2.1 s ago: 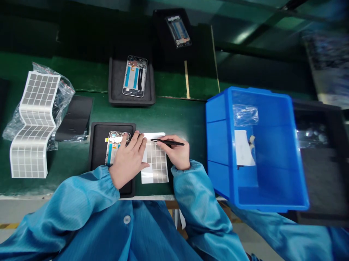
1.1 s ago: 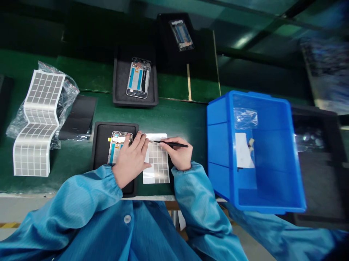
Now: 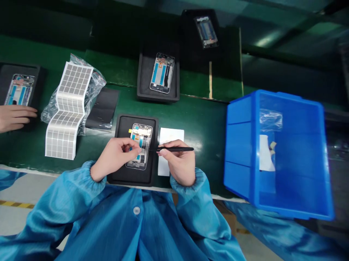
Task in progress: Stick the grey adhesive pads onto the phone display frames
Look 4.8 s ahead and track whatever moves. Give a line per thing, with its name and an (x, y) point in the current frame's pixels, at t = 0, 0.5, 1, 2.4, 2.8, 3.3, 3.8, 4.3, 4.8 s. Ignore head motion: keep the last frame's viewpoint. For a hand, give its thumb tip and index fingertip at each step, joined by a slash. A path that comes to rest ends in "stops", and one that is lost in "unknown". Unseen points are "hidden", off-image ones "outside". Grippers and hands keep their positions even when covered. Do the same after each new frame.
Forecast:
black tweezers: (173, 149) (167, 150) (165, 138) (156, 137) stops
grey adhesive pad: (143, 151) (140, 149) (146, 138) (135, 139) stops
left hand: (140, 150)/(138, 152) (132, 144)/(128, 142) (129, 151)/(123, 154) (129, 151)/(127, 144) (129, 151)/(127, 144) (129, 151)/(127, 144) (129, 151)/(127, 144) (130, 152)/(128, 143) (131, 153)/(134, 141)
right hand: (159, 150)/(165, 146) (153, 149)/(158, 148) (152, 136)/(160, 136) (144, 136)/(152, 136) stops

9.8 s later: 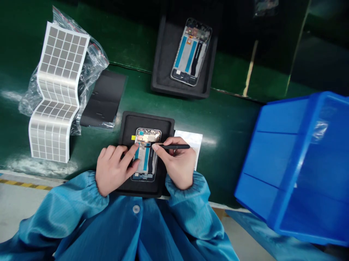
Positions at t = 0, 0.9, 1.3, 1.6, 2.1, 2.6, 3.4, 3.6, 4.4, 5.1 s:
right hand: (155, 144)/(164, 146) (155, 144)/(164, 146) (155, 144)/(164, 146) (155, 144)/(164, 145) (155, 143)/(164, 145) (155, 144)/(164, 146) (155, 144)/(164, 145) (154, 144)/(163, 146) (159, 143)/(170, 143) (163, 141)/(172, 138)

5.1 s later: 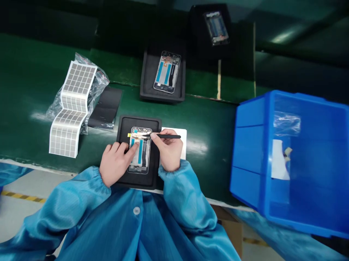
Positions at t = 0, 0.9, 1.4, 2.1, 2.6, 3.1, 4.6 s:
black tweezers: (162, 136) (179, 142) (193, 153) (187, 90) (172, 162) (204, 161) (199, 139)
black tray with yellow-tabbed phone frame: (138, 152) (137, 150) (86, 133) (21, 96) stops
black tray with phone frame: (164, 73) (164, 73) (164, 73) (163, 73) (143, 123) (135, 142) (137, 137)
left hand: (132, 154)/(138, 143) (118, 153)/(112, 150) (40, 136)/(39, 132) (133, 84)/(127, 92) (116, 147)/(116, 144) (137, 164)/(132, 153) (173, 147)/(174, 131)
right hand: (152, 134)/(160, 134) (168, 138)/(176, 139) (183, 152)/(188, 147) (181, 90)/(182, 94) (163, 152)/(164, 153) (200, 155)/(196, 159) (185, 137)/(189, 136)

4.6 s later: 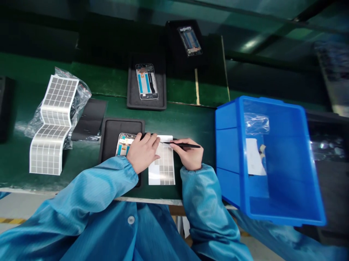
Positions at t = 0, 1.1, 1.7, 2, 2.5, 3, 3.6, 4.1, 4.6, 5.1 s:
black tweezers: (182, 145) (154, 164) (147, 158) (148, 157) (148, 157) (150, 154) (146, 145) stops
grey adhesive pad: (160, 144) (126, 168) (122, 160) (123, 160) (123, 160) (127, 157) (126, 148) stops
left hand: (160, 154)/(159, 138) (124, 170)/(123, 172) (119, 161)/(117, 165) (119, 161)/(118, 164) (119, 160)/(117, 163) (114, 157)/(112, 158) (119, 159)/(115, 168) (120, 159)/(118, 158) stops
right hand: (169, 144)/(173, 142) (139, 166)/(146, 164) (134, 161)/(140, 156) (134, 160)/(140, 155) (134, 160)/(140, 155) (137, 154)/(143, 153) (133, 145)/(142, 145) stops

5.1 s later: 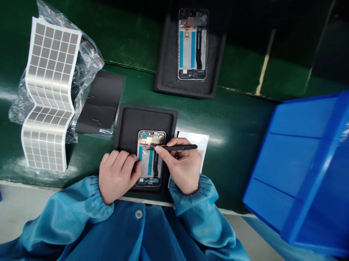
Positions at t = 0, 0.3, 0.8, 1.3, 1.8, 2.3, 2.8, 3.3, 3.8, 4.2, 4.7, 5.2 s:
black tweezers: (175, 147) (175, 147) (175, 147) (175, 147) (175, 148) (175, 147) (175, 148) (175, 147) (181, 148) (182, 146) stops
left hand: (137, 162)/(135, 161) (138, 161)/(135, 160) (138, 161)/(135, 160) (138, 161)/(135, 160) (138, 161)/(135, 160) (137, 161)/(135, 160) (140, 162)/(144, 149) (141, 163)/(145, 148) (141, 163)/(146, 148) (141, 164)/(147, 148) (140, 169)/(143, 154) (139, 168)/(142, 156)
right hand: (157, 146)/(167, 146) (157, 145)/(167, 146) (157, 145)/(167, 146) (157, 145)/(167, 146) (157, 146)/(167, 146) (157, 145)/(167, 146) (157, 145)/(167, 146) (157, 146)/(167, 146) (162, 145)/(174, 145) (162, 144)/(175, 144) stops

